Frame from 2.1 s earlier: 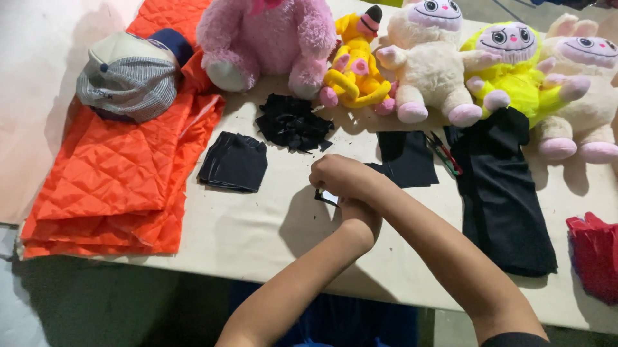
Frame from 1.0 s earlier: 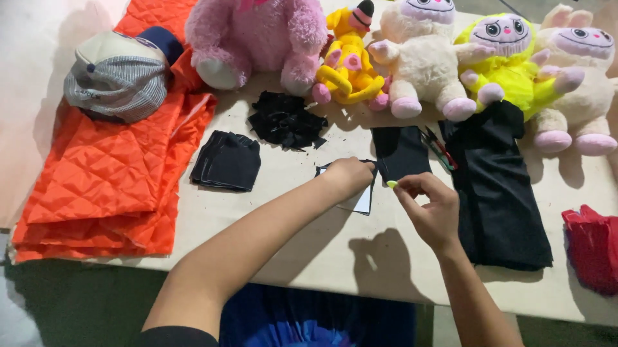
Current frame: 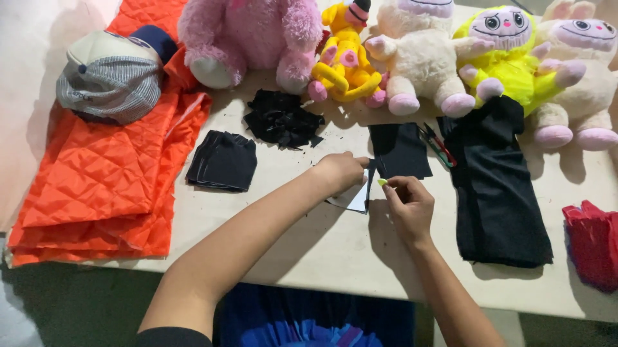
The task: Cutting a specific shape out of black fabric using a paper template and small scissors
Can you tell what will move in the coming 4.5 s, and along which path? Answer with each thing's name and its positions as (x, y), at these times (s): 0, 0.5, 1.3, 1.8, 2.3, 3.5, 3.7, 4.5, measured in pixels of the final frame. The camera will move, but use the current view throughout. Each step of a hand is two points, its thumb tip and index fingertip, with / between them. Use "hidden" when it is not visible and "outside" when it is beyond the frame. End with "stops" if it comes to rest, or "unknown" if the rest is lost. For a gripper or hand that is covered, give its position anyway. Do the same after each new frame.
white paper template: (353, 194) (353, 194) (353, 194) (353, 194) (353, 194) (353, 155) (360, 147) (356, 142)
small yellow chalk: (382, 181) (353, 201) hidden hidden hidden (386, 157) (385, 155) hidden
left hand: (340, 183)/(357, 182) (331, 191)/(360, 182) (327, 185)/(354, 179) (323, 188)/(353, 183) (325, 188)/(356, 182) (333, 154)/(345, 154) (336, 151)/(355, 145) (346, 140)/(356, 117)
right hand: (384, 186)/(385, 182) (356, 201)/(354, 200) (328, 196)/(330, 201) (321, 198)/(326, 207) (327, 196)/(329, 204) (391, 161)/(393, 159) (389, 158)/(391, 155) (435, 150)/(437, 144)

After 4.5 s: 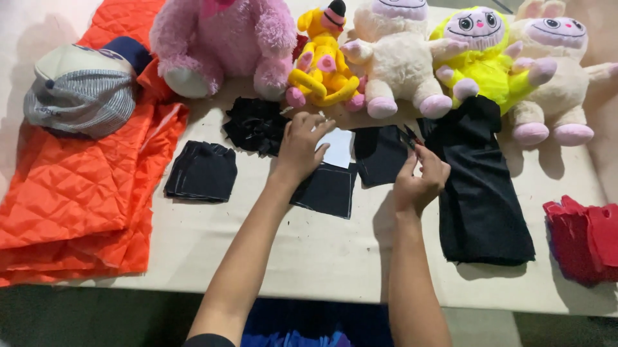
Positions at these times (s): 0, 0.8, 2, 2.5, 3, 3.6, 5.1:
chalk-marked black fabric piece: (326, 190) (334, 200) (313, 160) (314, 173) (315, 163) (311, 157) (318, 159)
small thread snip scissors: (415, 145) (415, 155) (349, 172) (352, 169) (343, 170) (343, 170) (347, 174)
left hand: (326, 146)/(335, 123) (341, 188)/(338, 180) (330, 157)/(323, 151) (331, 158)/(324, 162) (331, 158)/(327, 155) (333, 161)/(327, 147) (339, 168)/(334, 143)
right hand: (414, 153)/(415, 147) (414, 161)/(415, 151) (336, 176)/(338, 174) (366, 162)/(339, 166) (354, 163)/(336, 172) (351, 167)/(337, 178) (351, 165)/(338, 177)

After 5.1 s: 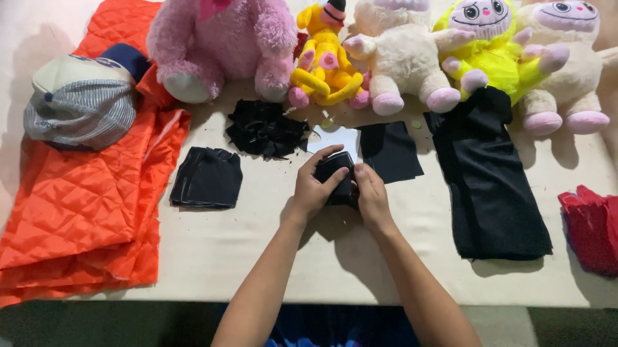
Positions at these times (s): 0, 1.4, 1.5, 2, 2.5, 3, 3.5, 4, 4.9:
chalk-marked black fabric piece: (337, 178) (338, 182) (338, 182) (337, 182) (335, 181) (335, 183) (335, 184) (335, 183) (341, 166)
small thread snip scissors: (354, 175) (356, 177) (356, 177) (356, 176) (355, 174) (356, 172) (356, 173) (357, 173) (375, 177)
left hand: (347, 170)/(341, 144) (351, 176)/(345, 147) (352, 176)/(346, 148) (351, 177)/(346, 148) (352, 178)/(347, 148) (353, 176)/(346, 148) (352, 178)/(346, 149) (351, 178)/(346, 148) (314, 157)/(322, 134)
right hand: (359, 166)/(346, 179) (358, 167)/(351, 184) (359, 168)/(351, 185) (360, 167)/(351, 186) (360, 167)/(350, 185) (362, 167)/(353, 181) (363, 168)/(353, 183) (364, 166)/(355, 181) (370, 164)/(369, 174)

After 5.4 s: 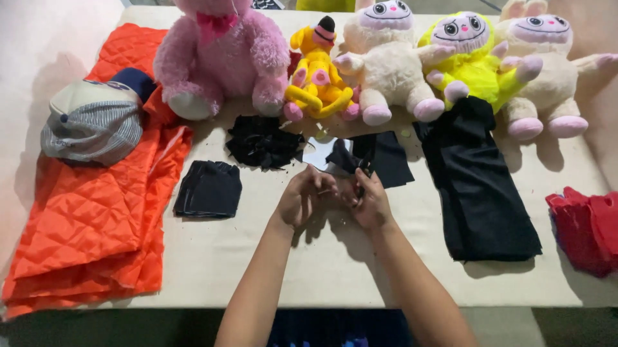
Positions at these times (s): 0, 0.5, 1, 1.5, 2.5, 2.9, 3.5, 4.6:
chalk-marked black fabric piece: (343, 159) (336, 165) (331, 174) (314, 164) (318, 165) (304, 163) (317, 167) (313, 162)
small thread snip scissors: (364, 171) (361, 174) (359, 178) (344, 189) (337, 182) stops
left hand: (311, 164)/(317, 184) (355, 195)/(343, 154) (331, 173)/(329, 155) (324, 168)/(308, 145) (328, 172)/(311, 150) (313, 165)/(294, 145) (330, 174)/(307, 149) (328, 173)/(297, 146)
right hand: (358, 168)/(361, 179) (350, 174)/(352, 181) (344, 180)/(345, 180) (353, 175)/(326, 178) (340, 180)/(329, 176) (342, 179)/(329, 176) (342, 180)/(332, 180) (342, 179)/(332, 180)

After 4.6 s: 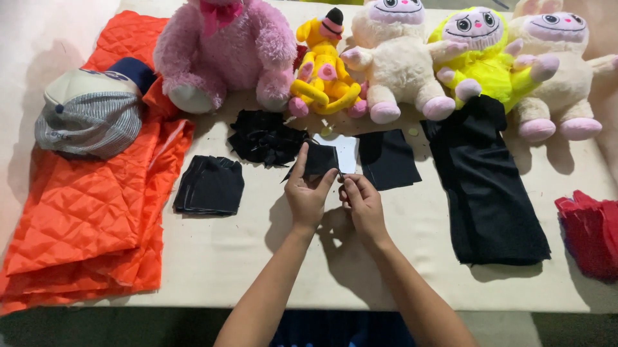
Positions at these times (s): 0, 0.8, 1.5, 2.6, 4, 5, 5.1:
chalk-marked black fabric piece: (319, 161) (330, 162) (327, 162) (332, 161) (326, 159) (336, 199) (336, 199)
small thread snip scissors: (344, 180) (349, 180) (349, 179) (352, 180) (380, 178) (373, 178) (370, 180)
left hand: (334, 172)/(303, 144) (346, 179)/(320, 148) (345, 180)/(318, 146) (347, 182)/(319, 145) (345, 181)/(312, 140) (331, 169)/(348, 178) (347, 186)/(346, 189)
right hand: (348, 179)/(338, 179) (355, 179)/(345, 175) (354, 179)/(344, 175) (358, 180)/(349, 174) (370, 168)/(358, 167) (354, 183)/(346, 167) (350, 185)/(343, 170)

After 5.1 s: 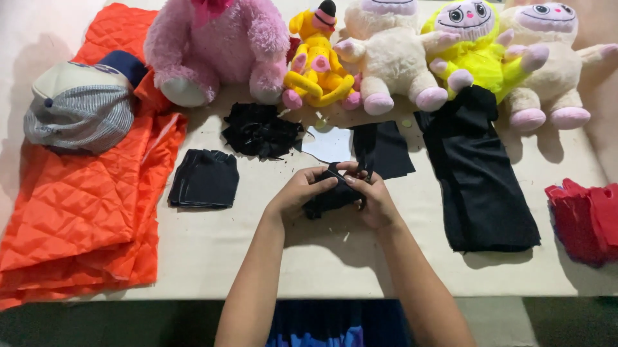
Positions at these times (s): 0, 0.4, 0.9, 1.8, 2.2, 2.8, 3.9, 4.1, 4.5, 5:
chalk-marked black fabric piece: (331, 193) (327, 180) (312, 174) (317, 176) (319, 176) (320, 177) (322, 181) stops
small thread snip scissors: (365, 173) (371, 173) (345, 178) (339, 175) (340, 179) (341, 177) (340, 178) (341, 179) (339, 179) (364, 165)
left hand: (342, 179)/(342, 183) (333, 176)/(321, 151) (316, 160)/(302, 141) (334, 178)/(317, 139) (335, 181)/(320, 141) (333, 178)/(317, 141) (336, 183)/(322, 140) (335, 182)/(321, 139) (337, 186)/(325, 141) (331, 177)/(320, 139)
right hand: (345, 178)/(338, 164) (347, 172)/(349, 165) (339, 180)/(335, 175) (347, 171)/(334, 181) (345, 174)/(337, 185) (347, 171)/(338, 187) (346, 174)/(338, 186) (348, 175)/(339, 188) (346, 177)/(337, 186) (364, 162)/(361, 158)

